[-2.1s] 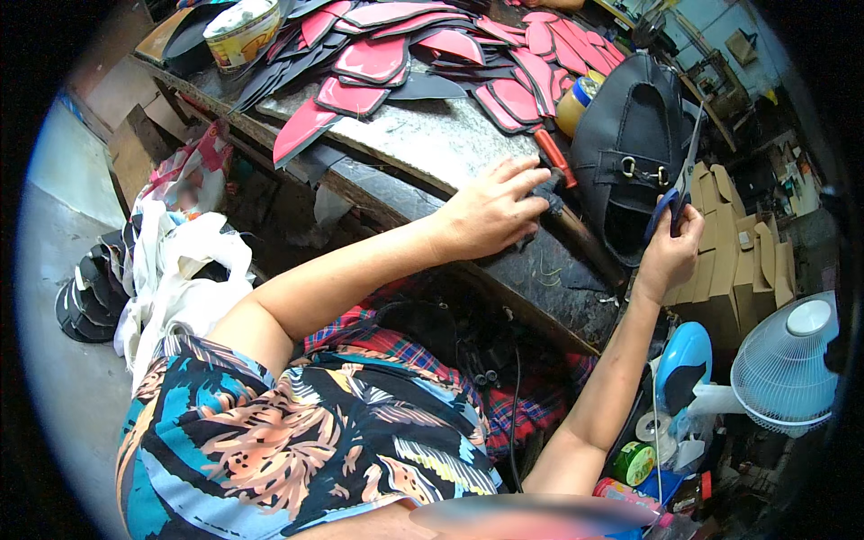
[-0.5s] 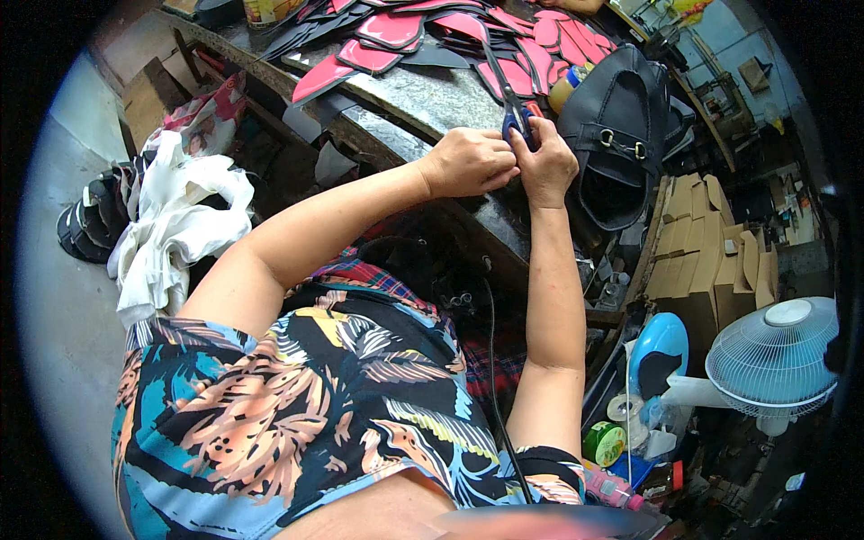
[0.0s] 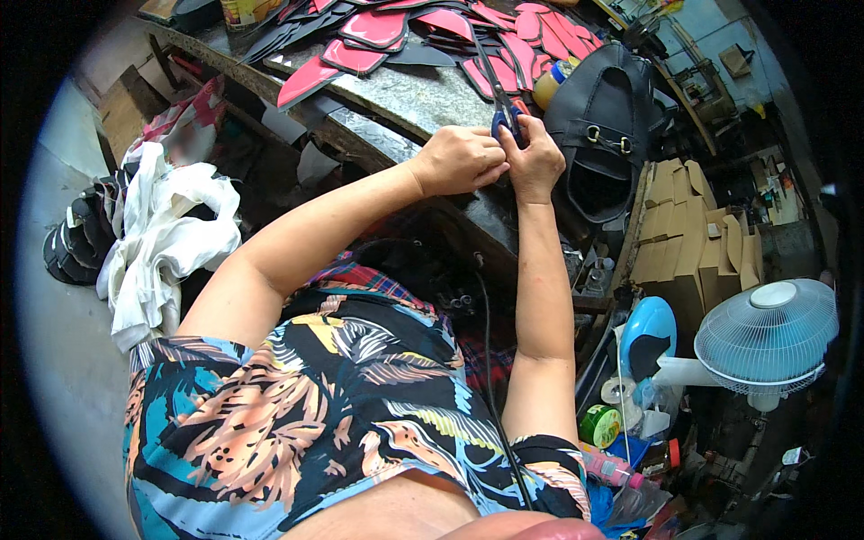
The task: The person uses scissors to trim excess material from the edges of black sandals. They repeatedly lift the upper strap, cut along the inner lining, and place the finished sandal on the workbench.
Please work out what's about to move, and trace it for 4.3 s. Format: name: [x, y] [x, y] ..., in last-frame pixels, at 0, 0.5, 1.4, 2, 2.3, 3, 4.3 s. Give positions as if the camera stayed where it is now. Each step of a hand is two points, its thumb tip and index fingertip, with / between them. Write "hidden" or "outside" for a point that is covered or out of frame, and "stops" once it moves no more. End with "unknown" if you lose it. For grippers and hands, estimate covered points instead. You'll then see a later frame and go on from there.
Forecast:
blue-handled scissors: [501, 103] [501, 98] [474, 100] [463, 104] [464, 105] [454, 94] [447, 80]
left hand: [505, 169]/[490, 163] [504, 169]/[489, 161] [570, 190]/[557, 188] [550, 186]/[548, 183] [542, 192]/[545, 189] [572, 121]/[576, 97] [491, 154]/[520, 137]
right hand: [497, 127]/[518, 120] [500, 126]/[519, 119] [477, 136]/[500, 118] [475, 136]/[487, 119] [469, 138]/[489, 118] [472, 134]/[498, 107] [476, 136]/[494, 120]

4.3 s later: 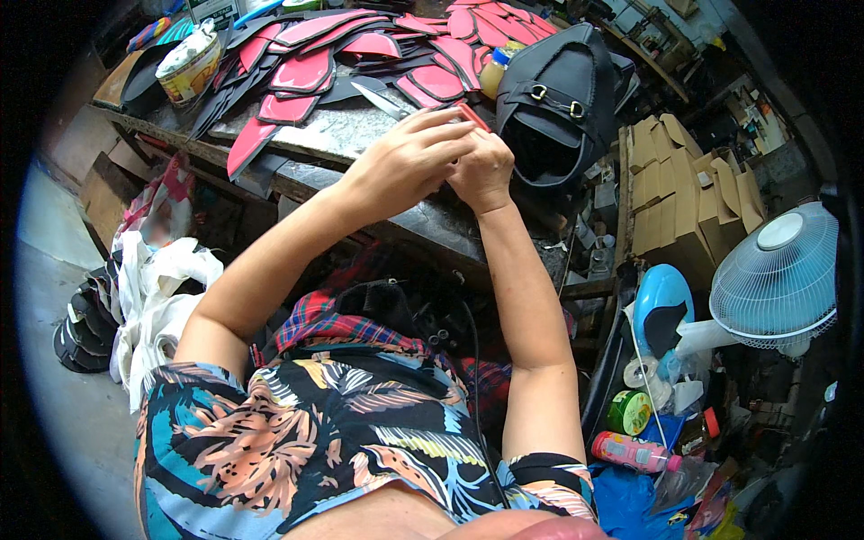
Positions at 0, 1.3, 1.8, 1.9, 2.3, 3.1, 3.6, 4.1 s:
blue-handled scissors: [389, 105] [488, 143] [467, 142] stops
large stack of black shoe uppers: [86, 324] [86, 324] [86, 324] [86, 324] [86, 324] [86, 324] [81, 299] [97, 289]
crumpled white cloth: [154, 297] [154, 297] [195, 300] stops
left hand: [446, 169]/[469, 145] [167, 198]/[140, 177] [203, 233]/[189, 229] [209, 256]/[198, 255] [107, 201]/[75, 193] [165, 235]/[155, 225] [170, 233]/[166, 225] [116, 249]/[99, 258]
right hand: [433, 153]/[446, 132] [497, 165]/[508, 147] [479, 164]/[490, 145] stops

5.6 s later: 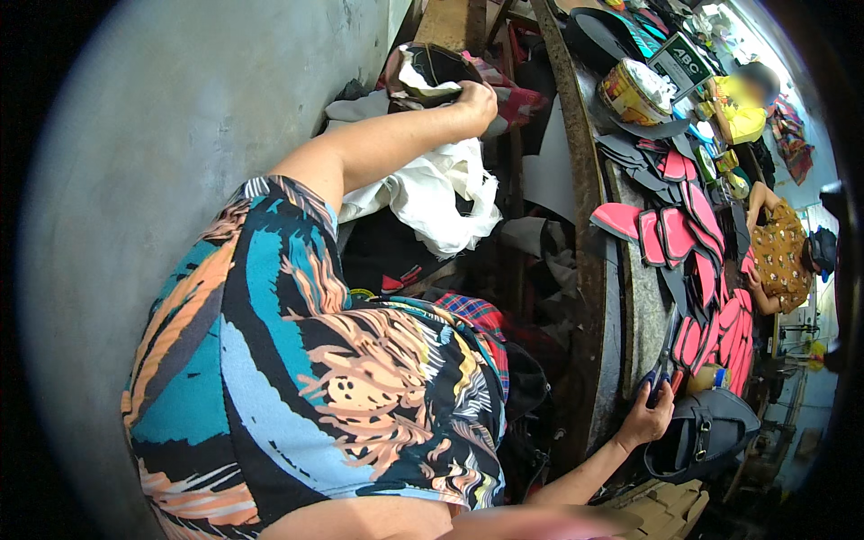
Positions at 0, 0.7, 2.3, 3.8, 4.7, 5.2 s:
blue-handled scissors: [663, 359] [662, 360] [659, 398] [694, 463] [683, 454] [672, 431]
black buckled shoe upper with white lining: hidden hidden hidden [710, 412] [707, 385] [708, 387]
small stack of black shoe uppers: [432, 74] [413, 59] [694, 279] [721, 374] [752, 379] [752, 379]
large stack of black shoe uppers: [421, 84] [406, 77] [581, 199] stops
left hand: [478, 109]/[492, 84] [454, 97]/[460, 74] [676, 262]/[679, 252] [647, 413]/[675, 403] [694, 346]/[718, 287] [655, 416]/[707, 388]
right hand: [650, 384]/[666, 382] [649, 382]/[665, 382] [661, 399]/[673, 400] [674, 466]/[681, 465] [665, 460]/[673, 455] [651, 437]/[661, 440]

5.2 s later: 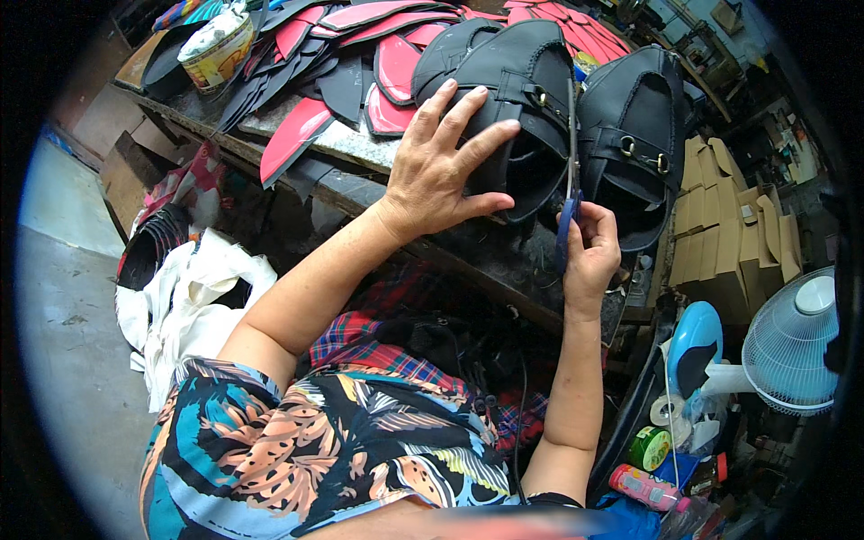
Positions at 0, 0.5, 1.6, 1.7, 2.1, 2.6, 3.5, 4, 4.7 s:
blue-handled scissors: [571, 186] [583, 191] [584, 155] [588, 163] [646, 214] [598, 212] [584, 197] [591, 205] [689, 250]
black buckled shoe upper with white lining: [520, 119] [515, 123] [511, 134] [510, 132] [492, 112] [468, 123] [465, 134] [466, 134] [482, 94]
left hand: [512, 203]/[511, 121] [479, 120]/[479, 62] [480, 87]/[478, 80] [472, 82]/[473, 71] [471, 216]/[464, 170] [430, 236]/[416, 202] [425, 248]/[413, 215] [422, 247]/[415, 214] [330, 22]/[363, 21]
right hand: [561, 215]/[576, 205] [570, 231]/[598, 210] [610, 197]/[630, 170] [622, 210]/[643, 187] [633, 243]/[651, 250] [589, 244]/[613, 240] [589, 234]/[608, 229] [575, 241]/[594, 238] [643, 286]/[669, 268]

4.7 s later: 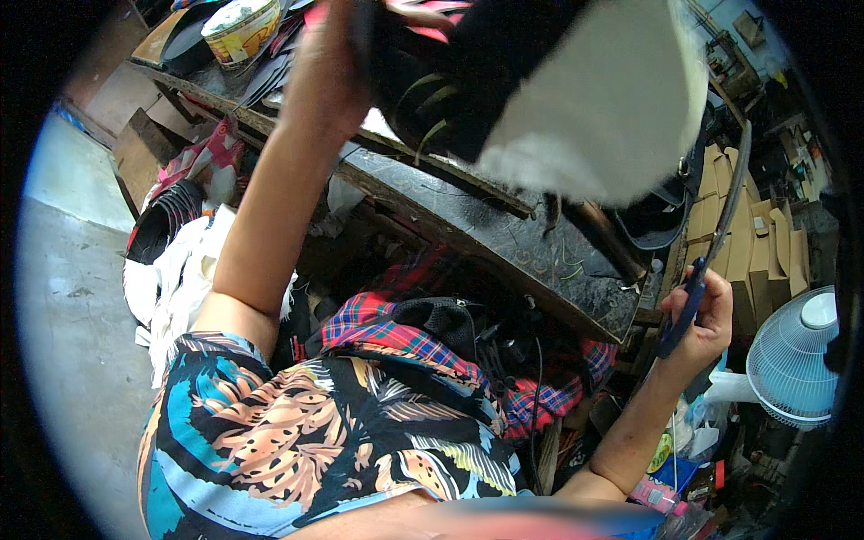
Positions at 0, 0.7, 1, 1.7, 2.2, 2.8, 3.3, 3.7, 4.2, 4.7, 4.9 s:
blue-handled scissors: [710, 254] [635, 222] [647, 214] [675, 214] [678, 251] [635, 231] [646, 183] [695, 143] [696, 136] [619, 195] [612, 191]
black buckled shoe upper with white lining: [527, 81] [560, 142] [558, 153] [553, 161] [549, 179] [542, 170] [546, 143] [565, 105] [579, 101] [581, 118] [583, 115]
left hand: outside [574, 91]/[615, 87] [576, 102]/[585, 106] [589, 124]/[606, 134] [587, 164]/[588, 163] [577, 112]/[603, 124] [548, 46]/[566, 48] [518, 22]/outside [515, 50]/[563, 26] [525, 98]/[522, 93] [528, 93]/[530, 84]
right hand: [664, 285]/[689, 269] [635, 258]/[659, 243] [654, 255]/[679, 242] [674, 248]/[695, 246] [674, 289]/[691, 275] [641, 272]/[663, 258] [605, 232]/[626, 205] [657, 163]/[678, 154] [687, 172]/[710, 159] [621, 236]/[647, 213] [618, 234]/[643, 210]

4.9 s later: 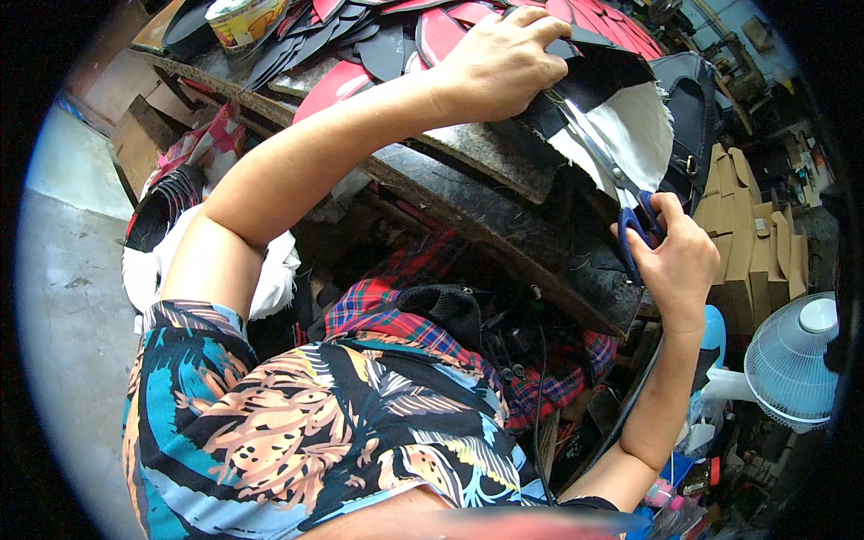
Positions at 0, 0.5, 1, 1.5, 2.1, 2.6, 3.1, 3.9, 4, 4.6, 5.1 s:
blue-handled scissors: [622, 184] [620, 177] [607, 167] [675, 245] [779, 184] [745, 110] [740, 168] [622, 173] [621, 159] [639, 184] [627, 151]
black buckled shoe upper with white lining: [597, 105] [597, 104] [597, 106] [612, 91] [689, 101] [681, 92] [692, 84] stops
small stack of black shoe uppers: [523, 38] [523, 38] [523, 38] [523, 38] [523, 38] [523, 38] [523, 38] [524, 122] [522, 121] [525, 123] [520, 105]
left hand: [541, 80]/[543, 71] [543, 73]/[546, 64] [545, 72]/[546, 65] [528, 107]/[562, 101] [664, 22]/[661, 23] [713, 86]/[720, 81] [547, 86]/[574, 34] [530, 108]/[545, 91] [530, 108]/[544, 92] [534, 108]/[547, 92] [475, 27]/[485, 5]
right hand: [628, 228]/[653, 204] [623, 219]/[652, 203] [609, 209]/[642, 193] [648, 269]/[654, 266] [765, 191]/[761, 183] [724, 102]/[721, 112] [729, 177]/[734, 169] [619, 197]/[646, 200] [619, 187]/[653, 190] [638, 208]/[659, 211] [627, 172]/[655, 183]

